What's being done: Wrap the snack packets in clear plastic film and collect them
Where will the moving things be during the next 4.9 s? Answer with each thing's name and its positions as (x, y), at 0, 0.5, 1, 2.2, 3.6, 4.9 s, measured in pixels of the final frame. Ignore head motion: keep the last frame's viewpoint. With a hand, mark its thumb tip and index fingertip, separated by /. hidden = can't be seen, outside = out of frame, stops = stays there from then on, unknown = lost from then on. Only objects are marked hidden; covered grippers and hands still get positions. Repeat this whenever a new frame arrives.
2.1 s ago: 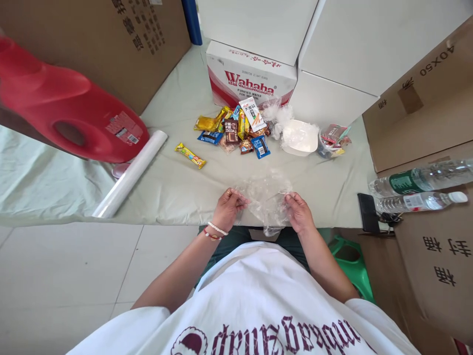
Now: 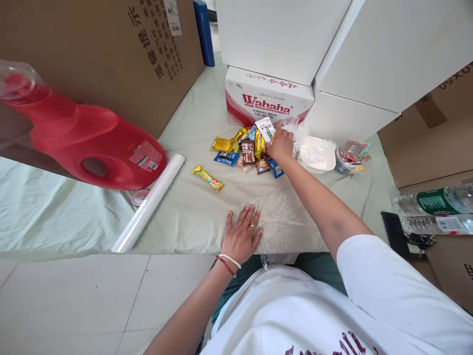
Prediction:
clear plastic film sheet: (281, 221) (281, 221) (281, 221) (281, 221) (294, 230) (295, 227)
red and white snack packet: hidden hidden hidden hidden (289, 223) (310, 184)
long white snack packet: (266, 129) (260, 175) (271, 177) (267, 181) stops
left hand: (261, 230)/(262, 212) (260, 229)/(261, 212) (260, 232)/(259, 208) (260, 231)/(260, 213) (263, 227)/(261, 228) (269, 254)/(275, 248)
right hand: (267, 141)/(274, 127) (270, 179)/(264, 175) (280, 186)/(276, 170) (271, 134)/(271, 127) (291, 232)/(289, 217) (309, 188)/(312, 181)

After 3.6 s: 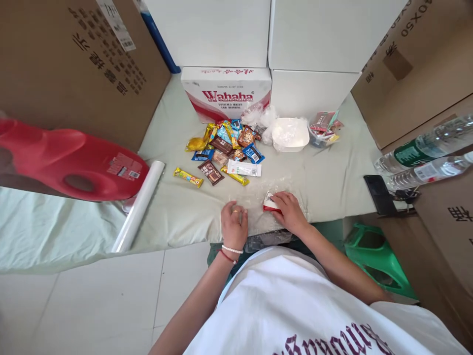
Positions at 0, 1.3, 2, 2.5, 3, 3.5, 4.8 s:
clear plastic film sheet: (272, 207) (272, 204) (279, 197) (280, 200) (285, 205) (276, 208) (276, 208)
red and white snack packet: (271, 203) (282, 162) (279, 209) (278, 209) (279, 210) (284, 211) (275, 205)
crumpled clear plastic film: (262, 118) (262, 118) (262, 118) (262, 118) (262, 118) (262, 118) (315, 112)
left hand: (244, 211)/(244, 212) (254, 234)/(260, 228) (249, 187)/(248, 188) (260, 209)/(268, 199) (278, 194)/(270, 201) (248, 222)/(254, 210) (247, 221)/(255, 208)
right hand: (274, 211)/(269, 198) (279, 165)/(283, 159) (282, 216)/(275, 205) (283, 215)/(275, 203) (284, 218)/(271, 208) (286, 218)/(278, 204) (310, 114)/(310, 111)

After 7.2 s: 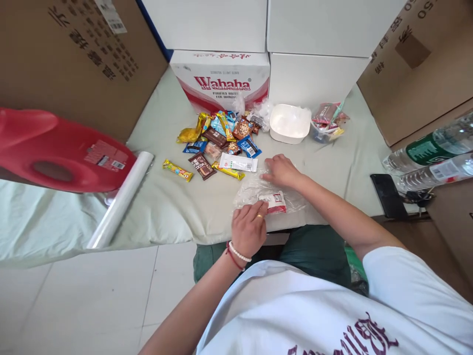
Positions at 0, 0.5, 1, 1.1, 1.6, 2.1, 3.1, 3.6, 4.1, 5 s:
clear plastic film sheet: (269, 195) (265, 202) (273, 204) (273, 204) (271, 205) (279, 202) (265, 196) (355, 124) (340, 123) hidden
red and white snack packet: (273, 202) (265, 205) (268, 203) (268, 203) (270, 203) (271, 200) (264, 197) (355, 123) (340, 122) (352, 116)
clear bowl of wrapped snacks: (327, 123) (327, 123) (327, 123) (327, 123) (327, 123) (327, 123) (327, 123) (327, 123) (327, 123) (338, 118)
left hand: (260, 217)/(268, 206) (257, 219)/(264, 215) (258, 203)/(260, 200) (251, 209)/(252, 210) (250, 209)/(244, 208) (278, 219)/(281, 207) (232, 212)/(236, 210) stops
right hand: (264, 175)/(267, 164) (269, 209)/(259, 209) (274, 213)/(262, 213) (274, 214)/(262, 211) (271, 224)/(262, 215) (291, 207)/(287, 200) (259, 207)/(262, 197) (361, 116)/(361, 116) (347, 121)/(341, 123) (341, 134)/(335, 119)

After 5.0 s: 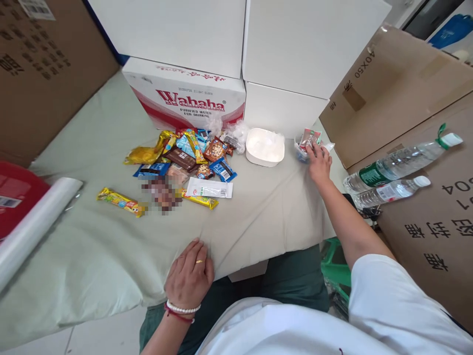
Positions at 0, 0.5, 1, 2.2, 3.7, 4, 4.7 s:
red and white snack packet: (319, 146) (336, 134) (327, 123) (330, 126) stops
clear bowl of wrapped snacks: (308, 146) (324, 133) (318, 126) stops
crumpled clear plastic film: (235, 135) (235, 135) (235, 135) (254, 242) (247, 240) (248, 237) (238, 237)
left hand: (204, 255)/(210, 247) (202, 255)/(209, 244) (204, 253)/(210, 243) (248, 249)/(244, 246) (235, 255)/(227, 256) (213, 254)/(206, 257) (205, 262)/(194, 232)
right hand: (311, 159)/(305, 146) (320, 138)/(318, 134) (314, 129)/(314, 122) (258, 237)/(258, 236) (262, 241)/(259, 242) (288, 227)/(284, 231) (278, 232)/(268, 227)

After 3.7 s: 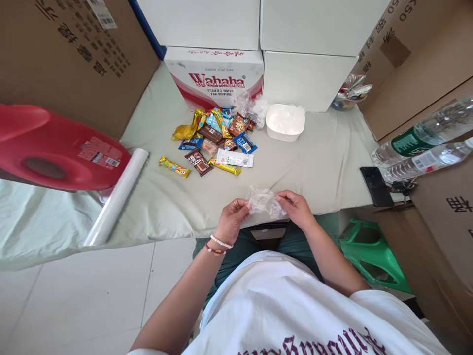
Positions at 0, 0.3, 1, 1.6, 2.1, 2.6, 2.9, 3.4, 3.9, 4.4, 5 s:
crumpled clear plastic film: (265, 203) (266, 200) (257, 200) (248, 201) (263, 195) (250, 187) (248, 193) (260, 190) (255, 188) (267, 194) (263, 194)
left hand: (254, 205)/(248, 208) (237, 201)/(232, 206) (232, 209)/(223, 188) (226, 201)/(224, 202) (223, 187)/(218, 185) (231, 178)/(235, 186) (212, 181)/(217, 189) (245, 188)/(236, 190) (207, 205)/(203, 213) (241, 197)/(238, 183) (244, 203)/(239, 185)
right hand: (277, 198)/(275, 201) (301, 188)/(298, 193) (291, 191)/(283, 187) (264, 196)/(262, 200) (262, 190)/(263, 194) (263, 180)/(262, 184) (274, 182)/(274, 186) (286, 182)/(284, 186) (291, 183)/(287, 187) (299, 193)/(296, 195) (230, 170)/(230, 170)

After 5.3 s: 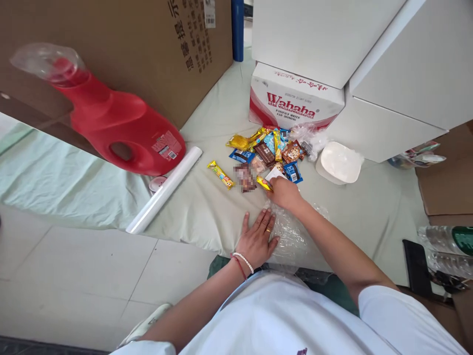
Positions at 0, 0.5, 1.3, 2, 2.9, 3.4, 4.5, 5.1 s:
crumpled clear plastic film: (296, 237) (296, 237) (296, 237) (296, 237) (296, 237) (295, 234) (288, 225) (288, 221)
yellow snack bar: (221, 175) (218, 174) (296, 171) (288, 234) (286, 237) (299, 239) stops
yellow snack bar: (264, 183) (220, 171) (295, 170) (287, 232) (285, 234) (297, 235) stops
yellow snack bar: (277, 145) (277, 145) (295, 166) (288, 230) (285, 230) (293, 228) stops
left hand: (278, 237)/(277, 216) (276, 236)/(276, 222) (279, 234)/(276, 213) (272, 231)/(273, 211) (271, 230)/(274, 212) (249, 250)/(268, 240) (255, 210)/(256, 203) (266, 216)/(262, 222)
right hand: (270, 190)/(271, 186) (225, 183)/(229, 177) (294, 184)/(296, 171) (300, 245)/(297, 233) (289, 245)/(285, 225) (312, 280)/(305, 263) (321, 232)/(314, 231) (322, 228)/(317, 230)

